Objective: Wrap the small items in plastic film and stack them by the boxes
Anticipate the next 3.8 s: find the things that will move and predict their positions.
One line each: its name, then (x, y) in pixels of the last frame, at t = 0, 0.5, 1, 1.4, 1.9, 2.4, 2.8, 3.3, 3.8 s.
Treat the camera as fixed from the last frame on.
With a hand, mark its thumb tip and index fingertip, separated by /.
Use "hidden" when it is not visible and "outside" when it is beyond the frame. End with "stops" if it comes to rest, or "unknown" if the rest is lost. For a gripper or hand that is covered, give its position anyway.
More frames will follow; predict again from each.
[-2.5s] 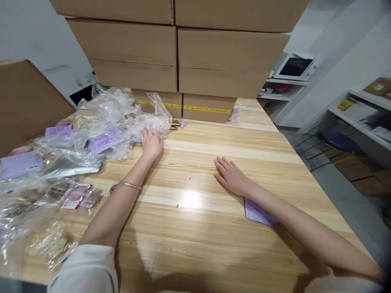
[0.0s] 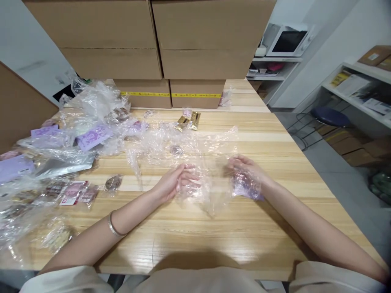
clear plastic film sheet: (211, 171) (215, 181) (197, 177) (201, 178) (207, 182) (202, 186) (210, 185) (206, 164) (210, 160)
gold foil stick packets: (189, 121) (189, 121) (186, 118) (181, 123) (203, 150) (205, 175) (209, 175) stops
left hand: (186, 164)/(194, 167) (180, 183)/(176, 188) (177, 177)/(178, 180) (178, 177)/(177, 182) (175, 173)/(174, 186) (178, 156)/(172, 163) (181, 211)/(179, 197) (160, 167)/(159, 164) (209, 186)/(208, 166)
right hand: (229, 162)/(231, 161) (238, 134)/(236, 132) (186, 117)/(193, 114) (183, 125)/(181, 119) (205, 161)/(207, 152) (206, 182)/(206, 170) (246, 219)/(222, 197) (249, 168)/(245, 160) (214, 181)/(210, 167)

